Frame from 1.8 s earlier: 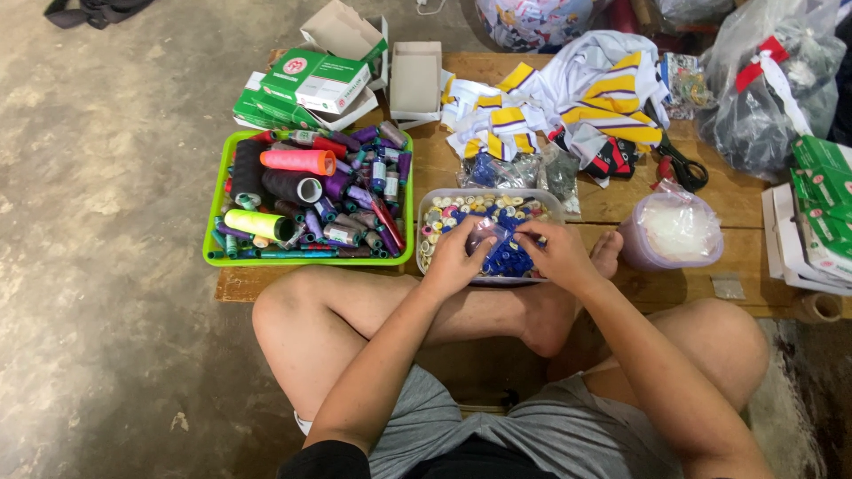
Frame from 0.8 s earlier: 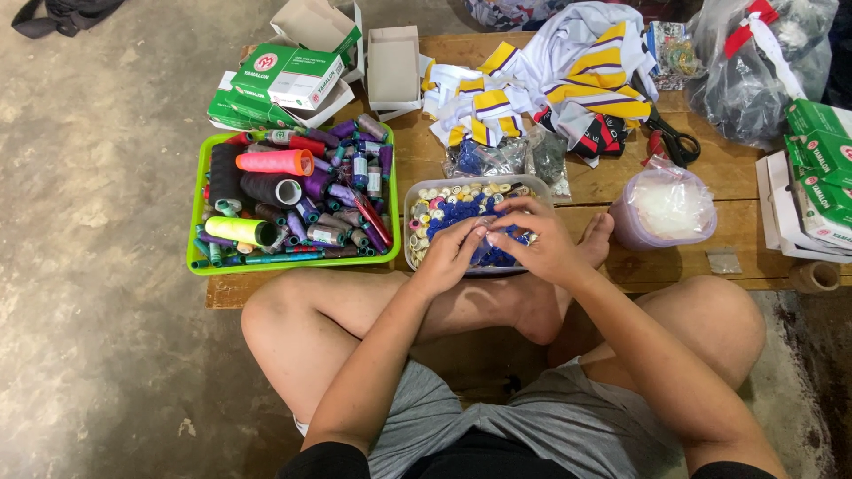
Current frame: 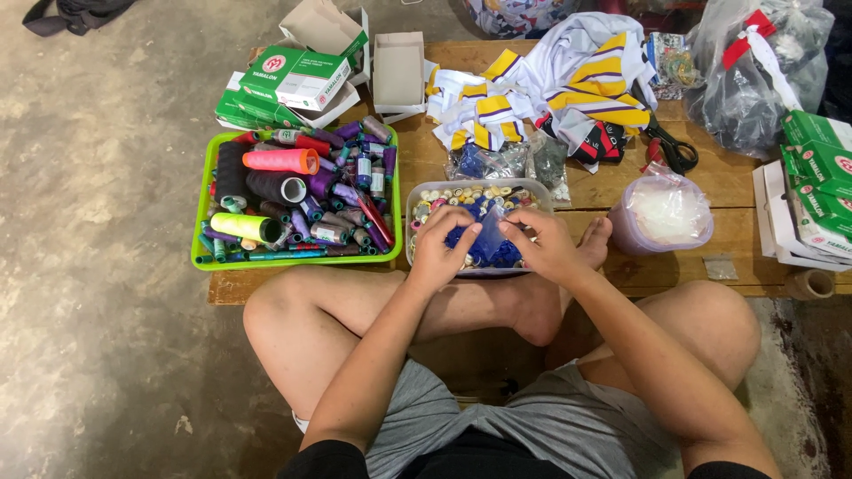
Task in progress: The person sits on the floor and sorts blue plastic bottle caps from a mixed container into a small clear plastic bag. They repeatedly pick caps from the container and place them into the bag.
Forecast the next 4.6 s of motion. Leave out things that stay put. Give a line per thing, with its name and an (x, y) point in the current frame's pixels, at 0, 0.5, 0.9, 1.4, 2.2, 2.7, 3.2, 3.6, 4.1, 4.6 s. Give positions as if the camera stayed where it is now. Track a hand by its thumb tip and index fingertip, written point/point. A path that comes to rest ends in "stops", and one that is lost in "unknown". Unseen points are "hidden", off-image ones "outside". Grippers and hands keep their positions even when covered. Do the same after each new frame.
left hand: (481, 226)/(476, 225) (482, 229)/(489, 212) (482, 232)/(479, 205) (474, 221)/(485, 206) (487, 229)/(492, 214) (489, 230)/(493, 216) (488, 229)/(491, 214) (498, 244)/(491, 207) (495, 235)/(485, 200) (497, 237)/(484, 202)
right hand: (502, 223)/(506, 231) (505, 221)/(499, 205) (502, 242)/(503, 227) (509, 219)/(508, 213) (508, 224)/(506, 212) (502, 229)/(503, 217) (502, 223)/(499, 217) (497, 232)/(495, 235) (499, 242)/(496, 226) (507, 222)/(504, 216)

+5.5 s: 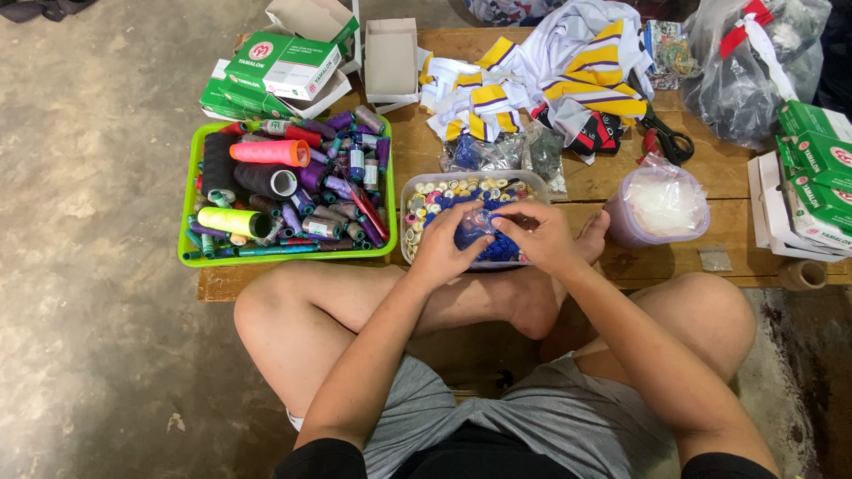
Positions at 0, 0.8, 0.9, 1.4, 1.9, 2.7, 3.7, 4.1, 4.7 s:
small clear plastic bag: (477, 225) (480, 226) (480, 225) (479, 224) (490, 213) (486, 222) (492, 220) (495, 223) (556, 180)
left hand: (492, 237)/(484, 201) (493, 241)/(488, 203) (492, 240)/(487, 203) (493, 243)/(485, 193) (480, 232)/(483, 213) (480, 225)/(479, 215) (483, 228)/(477, 216) (488, 226)/(490, 217) (485, 224)/(483, 219)
right hand: (495, 219)/(496, 211) (500, 216)/(499, 212) (499, 216)/(498, 213) (495, 227)/(493, 230) (514, 212)/(512, 209) (488, 225)/(502, 198) (479, 240)/(491, 196) (484, 231)/(487, 213) (550, 186)/(552, 171)

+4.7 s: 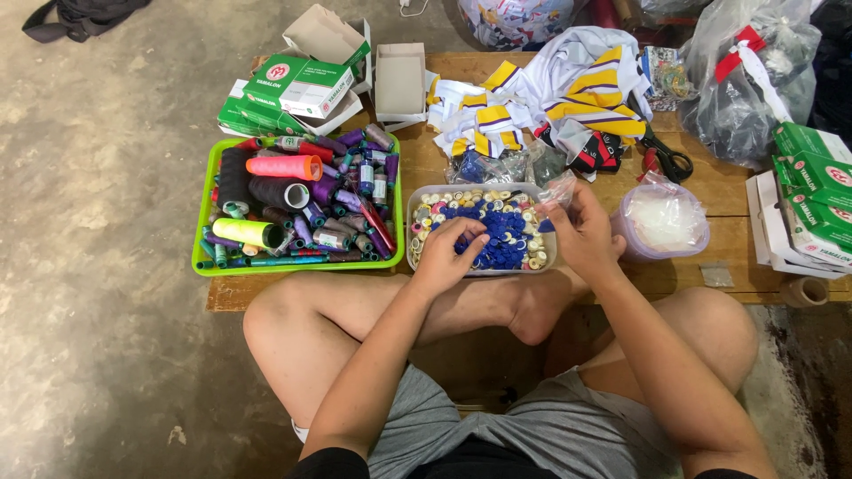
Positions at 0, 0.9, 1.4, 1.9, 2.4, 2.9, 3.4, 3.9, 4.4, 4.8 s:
small clear plastic bag: (555, 194) (548, 207) (528, 225) (525, 214) (538, 213) (527, 225) (522, 228) (515, 229) (532, 217) (510, 230)
left hand: (487, 236)/(485, 231) (484, 250)/(484, 246) (480, 249)/(482, 240) (488, 241)/(487, 225) (482, 230)/(485, 224) (467, 237)/(469, 227) (475, 231)/(476, 228) (471, 229)/(470, 224) stops
right hand: (550, 200)/(551, 186) (539, 209)/(536, 201) (504, 242)/(519, 210) (514, 229)/(516, 205) (523, 225)/(524, 199) (505, 242)/(522, 214) (513, 235)/(520, 225) (506, 235)/(517, 225) (534, 231)/(526, 223) (504, 240)/(499, 222)

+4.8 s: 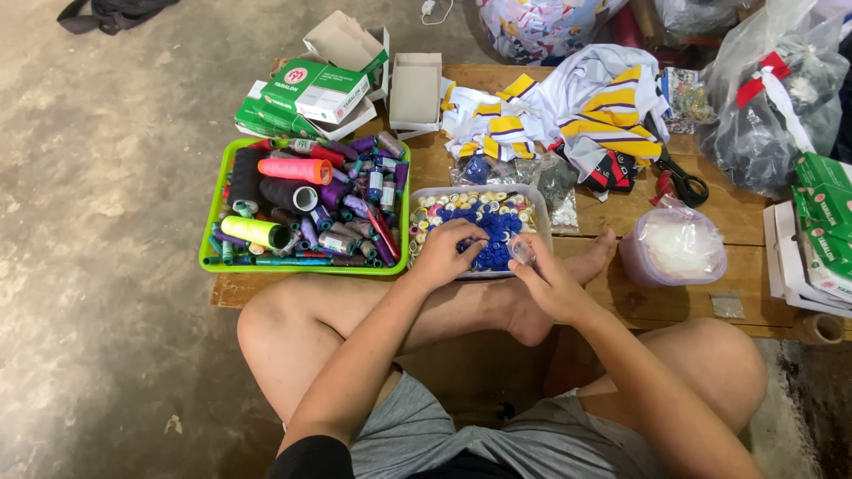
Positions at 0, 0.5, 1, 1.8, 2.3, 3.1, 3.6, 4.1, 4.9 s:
small clear plastic bag: (520, 251) (514, 249) (511, 249) (502, 255) (507, 253) (506, 264) (557, 222) (524, 241) (523, 240)
left hand: (482, 241)/(488, 238) (490, 238)/(493, 232) (500, 251)/(502, 245) (494, 249)/(495, 242) (498, 249)/(499, 243) (504, 256)/(503, 257) (485, 249)/(494, 230) (488, 245)/(487, 240) (490, 249)/(488, 246)
right hand: (513, 261)/(509, 242) (506, 263)/(508, 225) (505, 259)/(509, 236) (493, 267)/(495, 243) (496, 261)/(497, 238) (493, 269)/(491, 243) (539, 233)/(544, 208) (516, 251)/(520, 219) (517, 249)/(520, 219)

